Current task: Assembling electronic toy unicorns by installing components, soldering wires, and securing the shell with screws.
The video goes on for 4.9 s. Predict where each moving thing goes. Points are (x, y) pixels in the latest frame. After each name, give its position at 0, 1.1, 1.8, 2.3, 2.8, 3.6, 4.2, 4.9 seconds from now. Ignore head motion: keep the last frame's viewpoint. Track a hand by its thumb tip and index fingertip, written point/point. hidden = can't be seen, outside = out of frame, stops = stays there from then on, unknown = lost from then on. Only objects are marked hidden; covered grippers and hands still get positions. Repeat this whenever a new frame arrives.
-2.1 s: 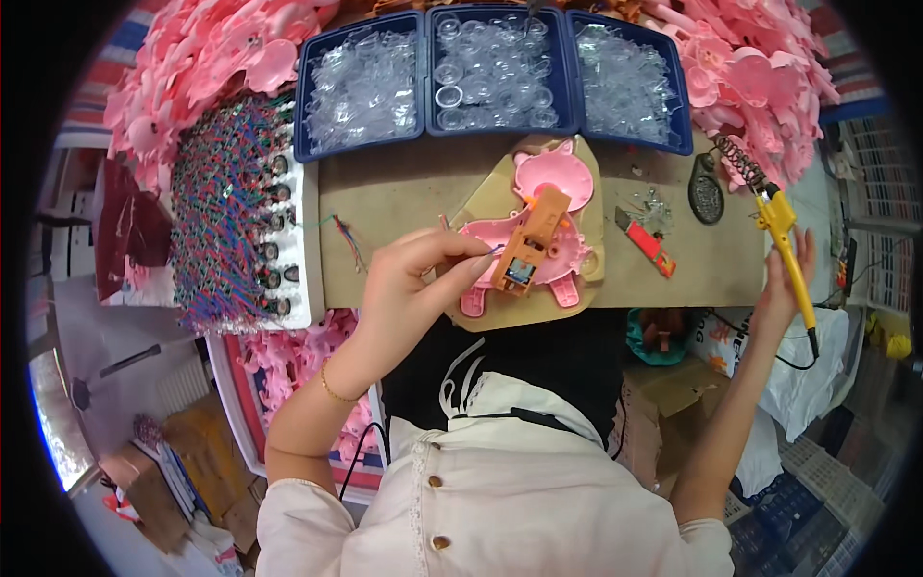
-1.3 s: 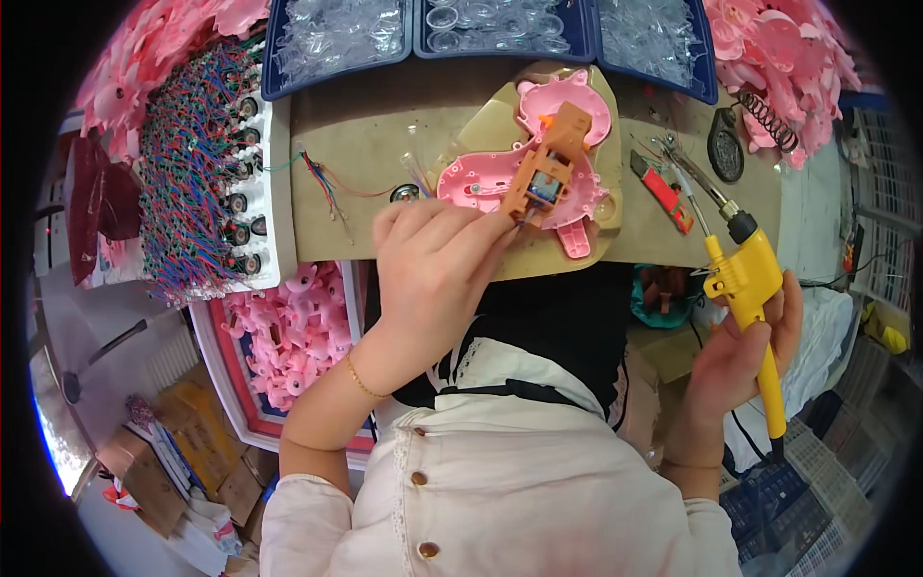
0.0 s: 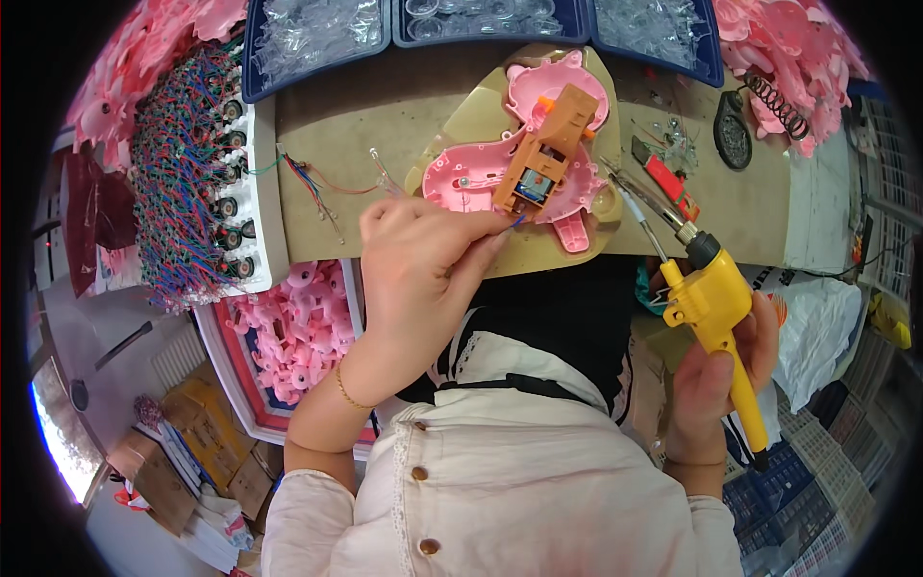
yellow soldering gun: (712, 300) (650, 187) (706, 353) (624, 336) (625, 347) (663, 323) (645, 322) (658, 327)
colored wire harness with speaker and LEDs: (397, 190) (420, 184) (429, 180) (434, 173) (435, 173) (444, 169) (435, 160) (427, 153)
left hand: (494, 241)/(498, 226) (515, 256)/(512, 245) (499, 233)/(494, 227) (499, 233)/(494, 228) (500, 232)/(495, 229) (502, 219)/(497, 213) stops
right hand: (719, 370)/(747, 277) (553, 251)/(582, 240) (682, 430)/(748, 348) (630, 383)/(619, 318) (622, 392)/(616, 323) (649, 411)/(715, 340) (624, 385)/(681, 354) (634, 392)/(694, 354)

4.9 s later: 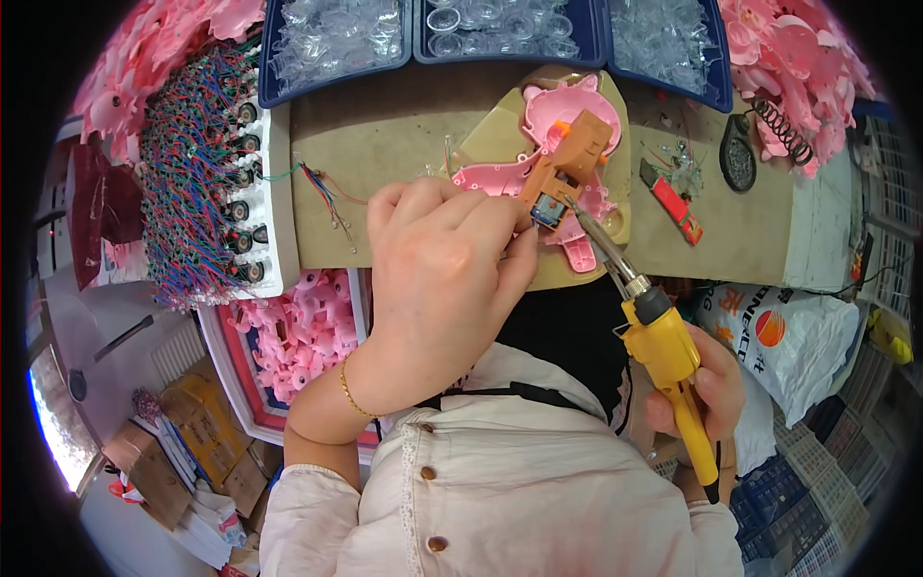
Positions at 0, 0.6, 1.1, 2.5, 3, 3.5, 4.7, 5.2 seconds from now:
yellow soldering gun: (660, 346) (712, 334) (737, 298) (659, 348) (765, 302) (744, 273) (640, 347) (677, 333)
orange-brown gearbox module: (564, 170) (564, 170) (564, 170) (564, 170) (590, 156) (518, 196) stops
colored wire harness with speaker and LEDs: (448, 170) (480, 245) (469, 211) (466, 182) (473, 182) (480, 182) (491, 252) (499, 243)
left hand: (521, 238)/(515, 226) (485, 258)/(473, 175) (519, 253)/(517, 241) (527, 237)/(524, 221) (568, 190)/(596, 176) (486, 220)/(493, 196) (522, 234)/(512, 228) (533, 229)/(525, 224)
right hand: (635, 406)/(693, 373) (682, 406)/(742, 335) (699, 389)/(763, 301) (623, 407)/(687, 374) (759, 343)/(783, 306) (744, 330)/(770, 280) (639, 400)/(638, 325) (645, 395)/(701, 361)

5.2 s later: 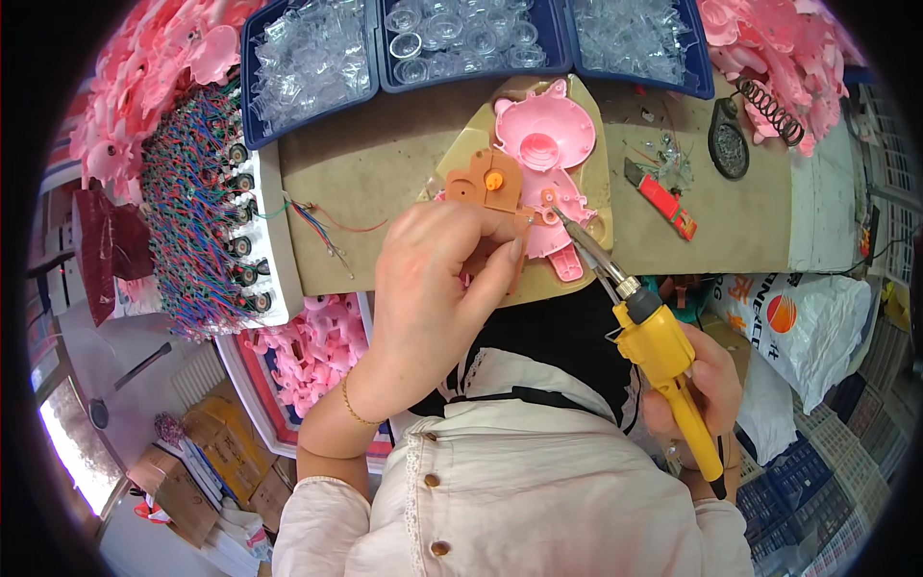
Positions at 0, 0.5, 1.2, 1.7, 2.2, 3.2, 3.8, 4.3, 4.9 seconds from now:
yellow soldering gun: (655, 345) (850, 232) (837, 187) (812, 189) stops
orange-brown gearbox module: (489, 196) (489, 196) (489, 196) (489, 196) (509, 104) hidden (483, 279) (483, 279) (511, 291)
colored wire harness with speaker and LEDs: (469, 270) (424, 284) (422, 276) (429, 279) (314, 153) (438, 197) (427, 202) (432, 206) (489, 149)
left hand: (503, 251)/(495, 247) (415, 223)/(410, 204) (408, 289)/(398, 281) (406, 281)/(406, 285) (323, 182)/(310, 137) (431, 272)/(421, 247) (435, 280)/(426, 238) (432, 290)/(434, 240) (486, 175)/(471, 173)
right hand: (631, 405)/(683, 371) (847, 257)/(860, 232) (832, 209)/(842, 185) (626, 212)/(621, 185) (594, 87)/(583, 51) (468, 267)/(445, 242) (471, 254)/(463, 238) (452, 239)/(444, 194) (557, 303)/(572, 289)

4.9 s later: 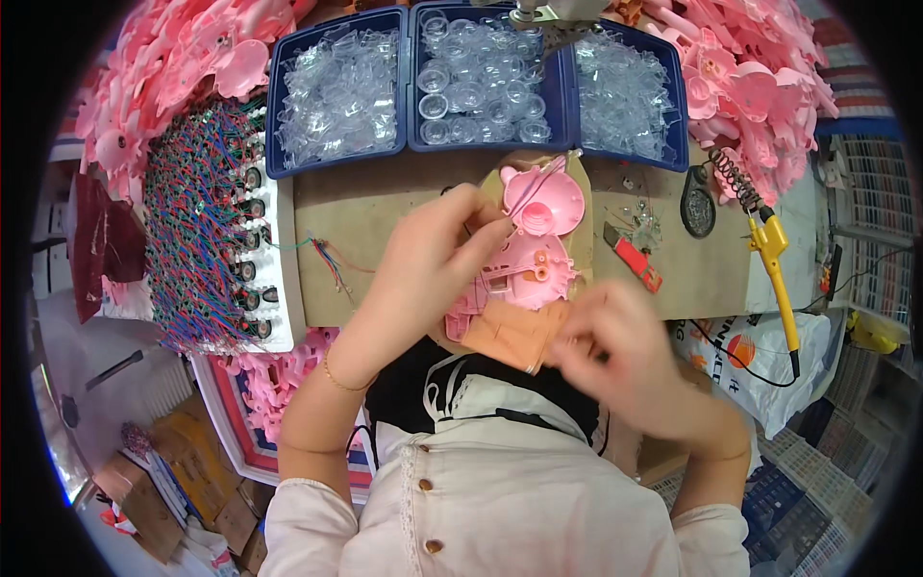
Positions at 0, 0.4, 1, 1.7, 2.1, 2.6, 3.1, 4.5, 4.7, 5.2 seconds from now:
orange-brown gearbox module: (516, 332) (505, 337) (505, 337) (505, 337) (505, 337) (505, 337) (505, 337) (506, 295) (502, 288) (500, 283)
colored wire harness with speaker and LEDs: (512, 212) (501, 226) (489, 218) (511, 222) (493, 208) (495, 231) (512, 235) (475, 201) (456, 229) (456, 229)
left hand: (503, 232)/(488, 228) (491, 232)/(482, 236) (507, 243)/(489, 210) (495, 235)/(491, 223) (500, 230)/(494, 211) (496, 233)/(487, 235) (501, 244)/(495, 229) (468, 210)/(475, 198) (440, 293)/(435, 260) (447, 333)/(459, 295)
right hand: (555, 342)/(569, 331) (532, 224)/(539, 206) (503, 192)/(500, 171) (543, 250)/(554, 213) (527, 275)/(521, 260) (540, 282)/(540, 277) (515, 282)/(511, 265) (540, 317)/(519, 261) (538, 314)/(513, 259) (537, 312)/(523, 253)

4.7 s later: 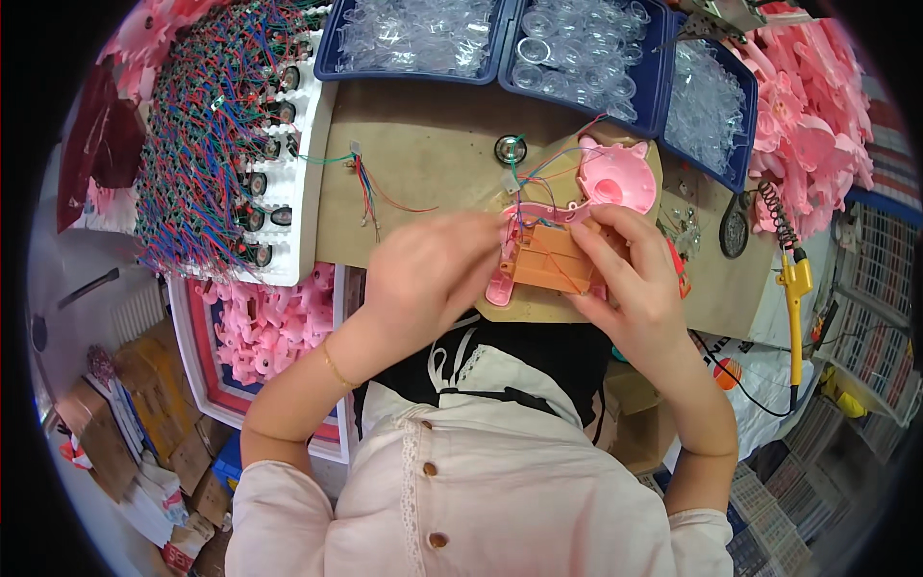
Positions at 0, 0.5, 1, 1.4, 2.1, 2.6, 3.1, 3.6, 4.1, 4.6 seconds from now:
orange-brown gearbox module: (557, 258) (555, 252) (589, 247) (579, 249) stops
colored wire harness with speaker and LEDs: (519, 189) (519, 189) (519, 189) (537, 187) (556, 201) (543, 210) (562, 206) (565, 213) stops
left hand: (480, 250)/(486, 212) (478, 295)/(507, 256) (550, 276)/(576, 239) (528, 196)/(514, 182) (529, 225)/(550, 198) (528, 221)/(531, 202) (528, 220)/(531, 201) (536, 224)/(535, 218) (543, 223)/(545, 215) (545, 220)/(545, 213)
right hand: (579, 293)/(576, 230) (581, 291)/(586, 226) (611, 267)/(618, 224) (591, 181)/(588, 159) (565, 150)/(553, 118) (575, 174)/(564, 155) (622, 198)/(613, 182) (596, 198)/(597, 171) (606, 209)/(605, 191) (609, 202)/(617, 192)

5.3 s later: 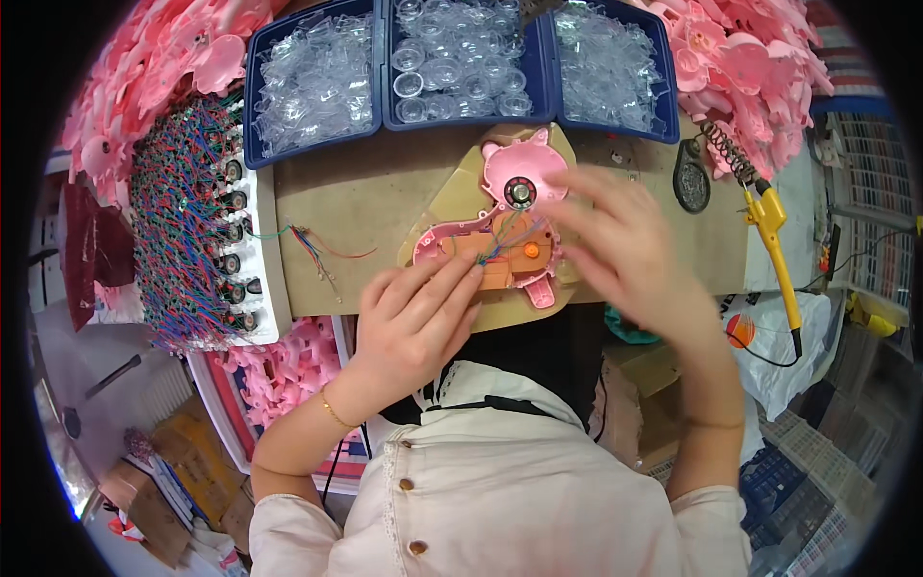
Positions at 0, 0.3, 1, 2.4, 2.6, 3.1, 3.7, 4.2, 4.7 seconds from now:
colored wire harness with speaker and LEDs: (495, 245) (503, 246) (521, 231) (502, 241) (502, 241) (501, 241) (488, 243) stops
pink unicorn shell half: hidden hidden hidden hidden hidden hidden hidden (199, 65) (151, 229)
small clear plastic piece: hidden hidden hidden hidden hidden hidden hidden (597, 165) (575, 269)
left hand: (462, 302)/(474, 275) (462, 294)/(480, 267) (510, 300)/(516, 278) (498, 316)/(513, 292) (502, 315)/(514, 293) (506, 317)/(520, 295) (487, 322)/(526, 285) (187, 79)/(184, 45) (117, 256)/(130, 194)
right hand: (564, 250)/(547, 222) (567, 241)/(558, 216) (577, 292)/(568, 288) (566, 256)/(568, 243) (565, 263)/(567, 251) (577, 261)/(576, 244) (532, 64)/(532, 48) (616, 167)/(614, 150) (580, 289)/(588, 257)

